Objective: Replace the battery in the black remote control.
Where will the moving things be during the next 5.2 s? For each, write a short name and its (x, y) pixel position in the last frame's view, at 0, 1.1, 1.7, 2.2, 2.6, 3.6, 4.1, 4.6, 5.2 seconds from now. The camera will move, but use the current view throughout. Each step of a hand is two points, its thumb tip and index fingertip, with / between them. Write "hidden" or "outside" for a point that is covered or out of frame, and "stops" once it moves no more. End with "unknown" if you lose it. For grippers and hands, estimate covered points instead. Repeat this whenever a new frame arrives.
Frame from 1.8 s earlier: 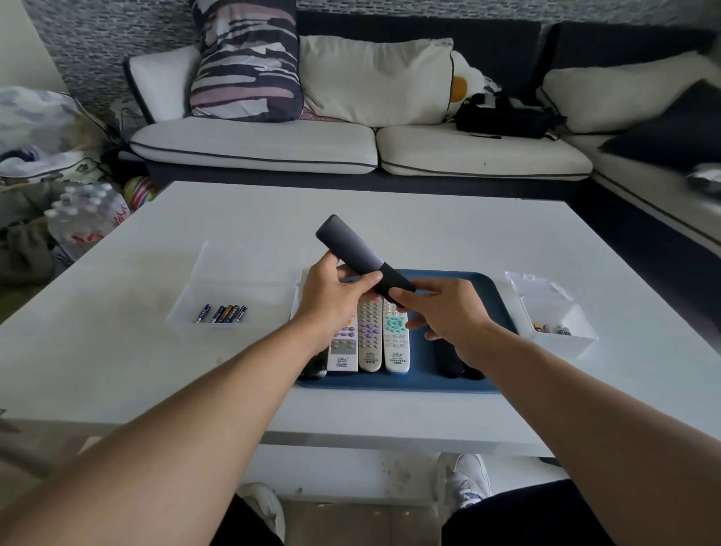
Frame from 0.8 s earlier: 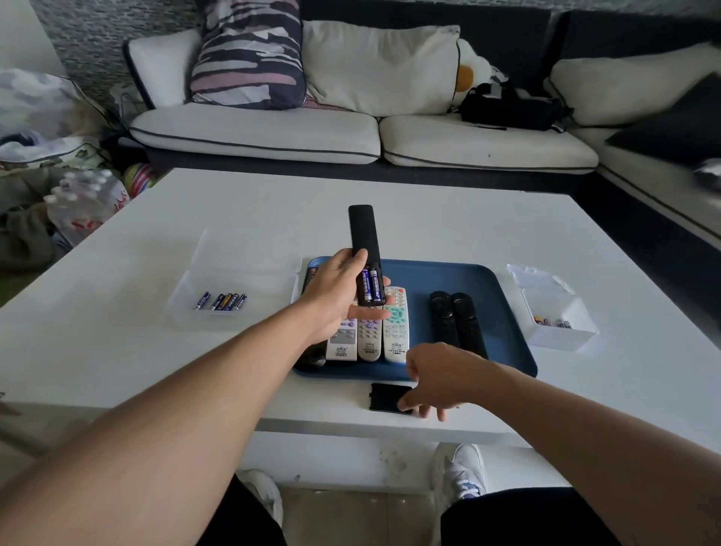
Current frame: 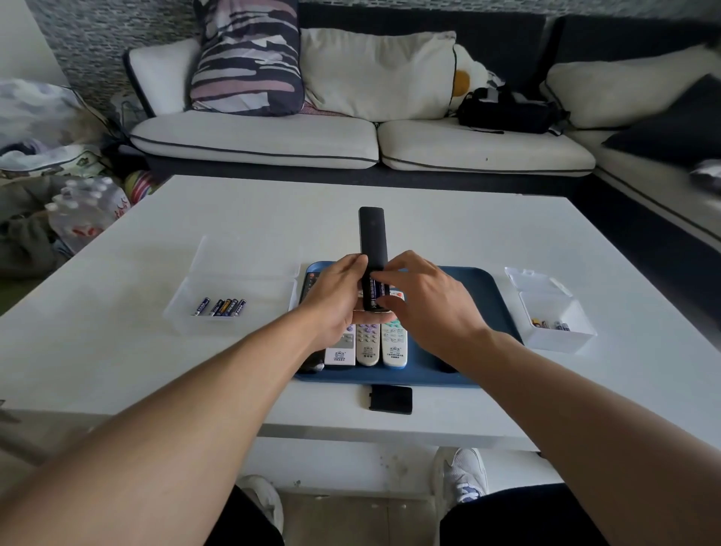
flat black remote control: (374, 257) (393, 260) (380, 257) (390, 261) (390, 267) (379, 265) (379, 269) (381, 271) (385, 273)
blue AAA battery: (380, 289) (399, 300) (403, 277) hidden hidden hidden hidden hidden hidden
blue AAA battery: (373, 289) (391, 300) (372, 284) (368, 299) (368, 297) (368, 291) (367, 294) hidden hidden
left hand: (366, 257)/(385, 267) (378, 261)/(401, 272) (364, 251)/(381, 256) (379, 264)/(392, 272) (378, 269)/(399, 277) (368, 263)/(387, 273) (371, 267)/(392, 264) (375, 273)/(392, 265) (372, 280)/(393, 281)
right hand: (380, 294)/(370, 270) (392, 279)/(397, 282) (411, 263)/(405, 270) (374, 293)/(367, 289) (373, 297)/(364, 297) (375, 293)/(359, 288) (375, 295)/(358, 289) (374, 303)/(372, 298) (378, 297)/(372, 291)

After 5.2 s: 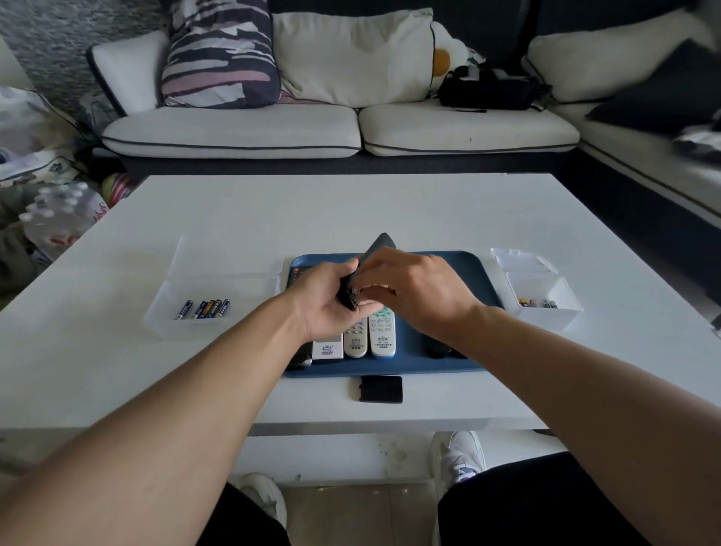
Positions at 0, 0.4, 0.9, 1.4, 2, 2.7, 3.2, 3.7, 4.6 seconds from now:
flat black remote control: (366, 263) (383, 260) (406, 259) (399, 266) (395, 276) (407, 312) (404, 312) (406, 336) (406, 336)
left hand: (355, 271)/(376, 271) (374, 256)/(394, 253) (398, 254)/(418, 253) (392, 270)/(405, 261) (387, 285)/(396, 283) (361, 280)/(371, 271) (354, 275)/(361, 271) (228, 265)/(223, 248) (155, 294)/(165, 296)
right hand: (360, 288)/(353, 283) (498, 258)/(493, 261) (523, 299)/(518, 293) (519, 268)/(507, 255) (400, 304)/(397, 293) (409, 343)/(417, 335) (404, 360)/(411, 353) (316, 295)/(309, 301) (260, 276)/(246, 275)

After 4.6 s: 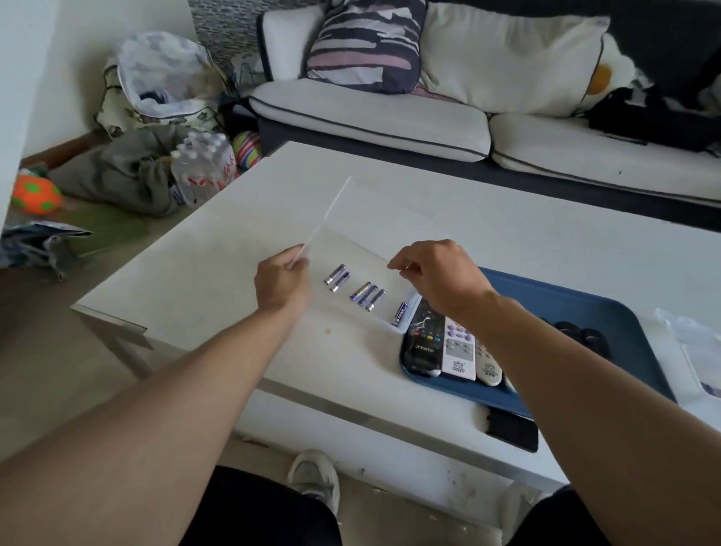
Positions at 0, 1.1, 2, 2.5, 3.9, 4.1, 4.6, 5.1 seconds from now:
flat black remote control: (545, 324) (545, 324) (545, 324) (545, 324) (545, 324) (578, 377) (620, 373) (568, 293)
clear plastic box with hinged lid: (363, 268) (371, 262) (359, 274) (351, 284) (361, 279) stops
dark purple AAA battery: hidden hidden (404, 268) (482, 282) hidden hidden hidden (602, 325)
dark purple AAA battery: hidden hidden (405, 276) (488, 291) hidden hidden hidden hidden
left hand: (302, 258)/(307, 262) (305, 255)/(314, 246) (294, 271)/(305, 279) (286, 268)/(278, 270) (542, 383)/(522, 306) (543, 382)/(526, 306) (560, 353)/(542, 356) (516, 273)/(519, 283)
right hand: (409, 269)/(393, 265) (414, 304)/(406, 312) (408, 273)/(404, 269) (481, 269)/(466, 271) (540, 316)/(540, 326) (546, 317)/(550, 323) (581, 301)/(576, 304) (591, 319)/(567, 307)

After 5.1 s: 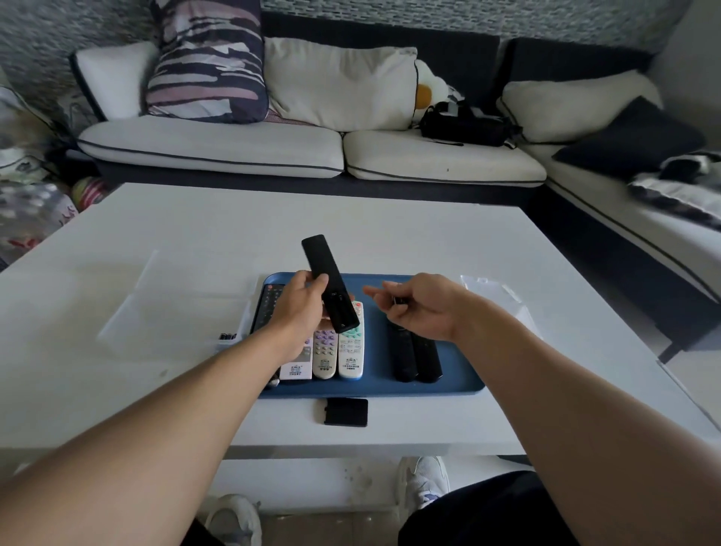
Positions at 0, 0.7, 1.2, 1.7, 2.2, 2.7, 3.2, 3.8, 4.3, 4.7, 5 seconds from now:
flat black remote control: (330, 284) (327, 285) (339, 276) (339, 278) (344, 284) (329, 276) (309, 273) stops
dark purple AAA battery: (400, 301) (359, 284) (330, 298) (335, 295) (342, 316) (337, 307) (329, 301) (331, 294) (341, 293) (335, 291) (335, 298)
dark purple AAA battery: hidden hidden hidden hidden hidden hidden hidden (355, 280) (352, 274) (341, 284) (343, 292)
left hand: (323, 274)/(330, 282) (324, 279)/(338, 280) (331, 267)/(357, 282) (333, 272)/(356, 291) (345, 280)/(360, 292) (338, 285)/(345, 282) (323, 280)/(324, 273) (324, 273)/(320, 269) (334, 278)/(331, 273) stops
right hand: (388, 298)/(376, 292) (356, 270)/(350, 274) (333, 285)/(335, 281) (343, 281)/(345, 280) (339, 299)/(347, 288) (383, 256)/(378, 285) (376, 292)/(369, 290) (359, 278)/(366, 271) (358, 269)/(364, 268) (344, 290)/(343, 278) (344, 302)/(347, 290)

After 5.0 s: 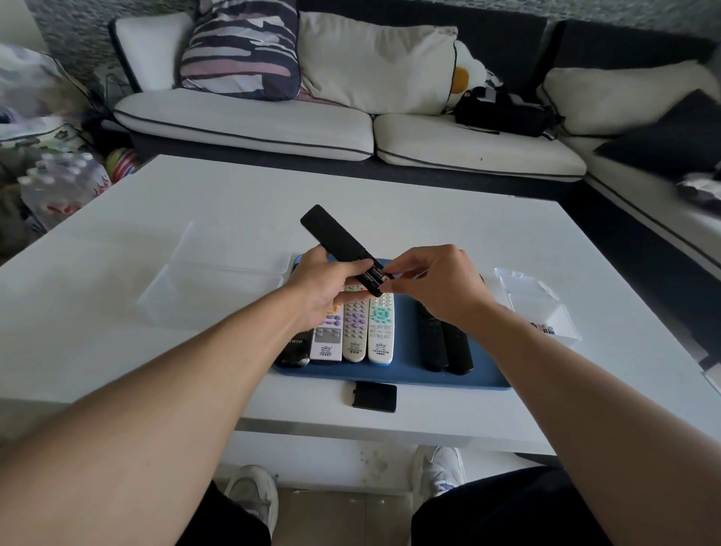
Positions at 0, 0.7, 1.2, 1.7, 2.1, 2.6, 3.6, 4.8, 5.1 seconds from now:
flat black remote control: (346, 250) (361, 256) (333, 255) (338, 262) (340, 256) (363, 252) (371, 256) (416, 316) (412, 318)
short black battery cover: (375, 396) (375, 396) (372, 396) (372, 408) (392, 306) (394, 281) (393, 282) hidden hidden
dark purple AAA battery: (381, 276) (384, 290) (365, 280) (370, 283) (368, 275) hidden hidden hidden hidden
left hand: (372, 265)/(362, 256) (381, 277)/(376, 268) (357, 268)/(348, 267) (358, 271)/(356, 270) (342, 250)/(355, 265) (380, 279)/(379, 268) (380, 277)/(336, 216) (389, 353)/(383, 307) (390, 357)/(385, 312)
right hand: (381, 286)/(385, 274) (382, 305)/(409, 295) (371, 405)/(382, 385) (376, 422)/(384, 391) (384, 320)/(394, 301) (381, 288)/(396, 274) (399, 287)/(389, 291) (423, 323)/(424, 332) (420, 340)/(413, 339)

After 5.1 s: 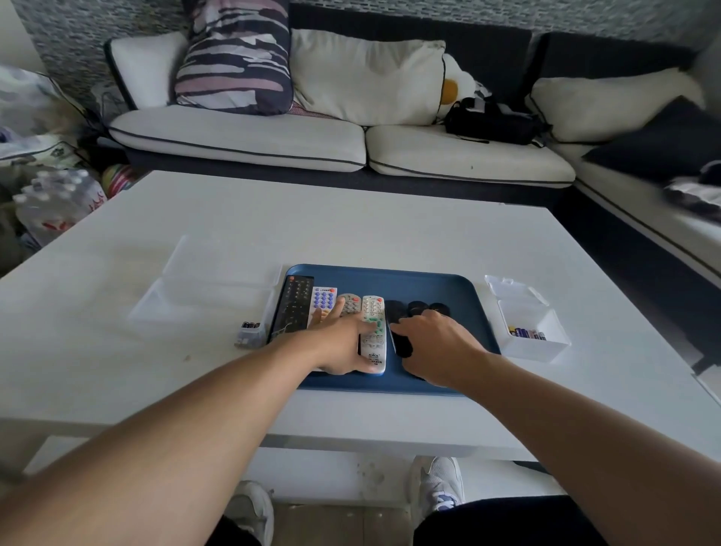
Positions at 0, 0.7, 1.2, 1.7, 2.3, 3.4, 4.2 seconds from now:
slim rounded black remote control: (418, 312) (418, 312) (421, 338) (417, 329) (382, 269) (359, 262) (354, 270)
left hand: (381, 367)/(377, 321) (383, 367)/(377, 319) (396, 364)/(399, 328) (399, 373)/(405, 342) (381, 256)/(391, 277) (365, 269)/(361, 265) (331, 252)/(339, 263)
right hand: (411, 349)/(404, 349) (387, 370)/(385, 333) (419, 350)/(430, 335) (419, 352)/(432, 328) (404, 287)/(398, 266) (396, 274)/(395, 278) (383, 297)/(393, 277)

